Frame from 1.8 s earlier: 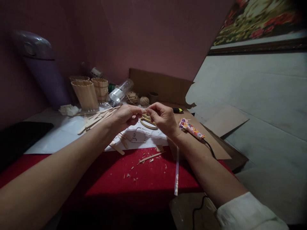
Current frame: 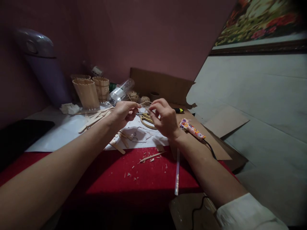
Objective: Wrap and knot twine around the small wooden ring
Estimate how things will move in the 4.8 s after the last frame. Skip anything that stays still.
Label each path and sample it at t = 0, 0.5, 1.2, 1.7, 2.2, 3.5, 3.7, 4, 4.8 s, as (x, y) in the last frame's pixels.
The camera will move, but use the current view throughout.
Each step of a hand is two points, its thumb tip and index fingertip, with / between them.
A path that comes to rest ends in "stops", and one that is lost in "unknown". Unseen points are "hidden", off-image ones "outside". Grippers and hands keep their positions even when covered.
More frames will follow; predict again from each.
length of jute twine: (145, 103) (148, 100) (146, 103) (147, 106) (145, 112) (147, 113) (147, 112) (148, 111) (152, 110)
left hand: (142, 107)/(136, 108) (141, 104)/(134, 104) (142, 105)/(135, 106) (144, 108)/(137, 109) (145, 110)/(142, 111) (147, 112)/(147, 114) (147, 112)/(146, 114) (149, 112)/(148, 113) (148, 114)/(151, 115)
right hand: (149, 113)/(147, 112) (148, 118)/(139, 106) (149, 115)/(144, 109) (151, 113)/(145, 99) (147, 113)/(145, 109) (148, 113)/(149, 115) (148, 112)/(149, 114) (150, 108)/(151, 113) (149, 108)/(153, 113)

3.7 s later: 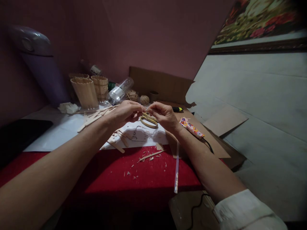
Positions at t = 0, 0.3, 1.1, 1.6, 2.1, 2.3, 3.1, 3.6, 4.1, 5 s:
left hand: (146, 111)/(145, 113) (148, 111)/(147, 112) (148, 113)/(150, 114) (139, 108)/(140, 110) (141, 109)/(135, 110) (143, 109)/(139, 111) (148, 109)/(145, 112) (147, 112)/(147, 114) (145, 114)/(148, 114) (149, 113)/(147, 117)
right hand: (147, 111)/(148, 113) (149, 107)/(150, 112) (148, 107)/(152, 112) (156, 107)/(158, 104) (155, 105)/(153, 107) (147, 111)/(146, 111) (147, 108)/(150, 112) (147, 108)/(151, 113) (149, 107)/(153, 113) (152, 104)/(156, 109)

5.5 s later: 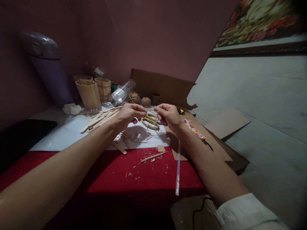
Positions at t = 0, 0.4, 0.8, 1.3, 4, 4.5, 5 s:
length of jute twine: (151, 113) (152, 113) (147, 113) (133, 106) (96, 95) stops
left hand: (148, 115)/(146, 113) (143, 119)/(146, 112) (141, 113)/(142, 110) unknown
right hand: (153, 106)/(157, 111) (154, 107)/(157, 111) (152, 110)/(155, 113) (140, 105)/(143, 109) (96, 90)/(97, 94) (97, 91)/(97, 95) (98, 91)/(97, 95)

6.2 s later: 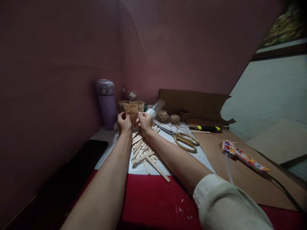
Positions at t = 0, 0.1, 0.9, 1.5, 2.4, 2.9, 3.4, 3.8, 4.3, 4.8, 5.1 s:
length of jute twine: (134, 114) (135, 114) (134, 113) (135, 112) (137, 110) (148, 105) (147, 106) (148, 107) (142, 103) (172, 122) (179, 131)
left hand: (128, 110)/(126, 112) (129, 110)/(127, 111) (129, 108)/(128, 112) (130, 109)/(129, 113) (132, 109)/(125, 108) (131, 110)/(120, 105) (137, 113)/(126, 106) (140, 120)/(132, 109) (140, 110)/(140, 102) (177, 121)/(172, 123) (185, 127)/(178, 131)
right hand: (139, 112)/(138, 115) (139, 112)/(139, 114) (139, 108)/(139, 112) (140, 108)/(140, 111) (142, 106)/(143, 110) (153, 103)/(152, 106) (152, 102)/(151, 106) (151, 103)/(151, 106) (143, 103)/(143, 106) (171, 116)/(171, 121) (180, 125)/(179, 121)

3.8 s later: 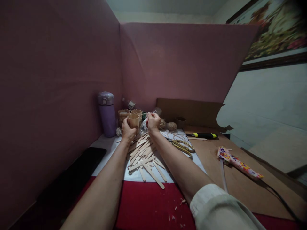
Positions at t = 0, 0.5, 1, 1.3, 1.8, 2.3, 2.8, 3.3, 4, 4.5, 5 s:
length of jute twine: (145, 115) (140, 112) (167, 130) (173, 138) (180, 144) (178, 140) (181, 141) (181, 142) (175, 132) (173, 132) (172, 134)
left hand: (138, 128)/(131, 117) (137, 119)/(138, 111) (171, 129)/(167, 131) (179, 135)/(172, 138) (184, 144)/(181, 146) (177, 138)/(175, 143) (178, 139)/(177, 145) (178, 141)/(179, 144) (170, 131)/(170, 133) (168, 129)/(166, 130) (164, 128)/(163, 129)
right hand: (149, 112)/(148, 115) (141, 112)/(141, 115) (166, 124)/(167, 129) (174, 132)/(174, 129) (183, 143)/(180, 142) (181, 144)/(180, 145) (185, 141)/(183, 144) (186, 141)/(185, 144) (184, 140)/(181, 142) (186, 138)/(183, 141) (187, 137)/(186, 141)

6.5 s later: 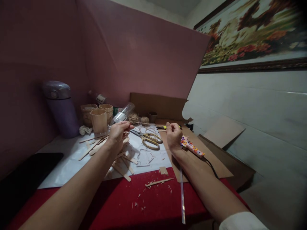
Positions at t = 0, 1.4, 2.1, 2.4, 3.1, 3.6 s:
length of jute twine: (148, 124) (141, 127) (157, 124) (155, 129) (144, 134) (144, 131)
left hand: (131, 123)/(131, 123) (129, 123)/(128, 124) (143, 133)/(137, 134) (141, 135)/(137, 136) (143, 134)/(140, 136) (140, 132)/(138, 133)
right hand: (167, 123)/(167, 128) (149, 117)/(153, 121) (172, 110)/(172, 114) (168, 121)/(169, 124) (150, 133)/(147, 136) (150, 131)/(149, 134)

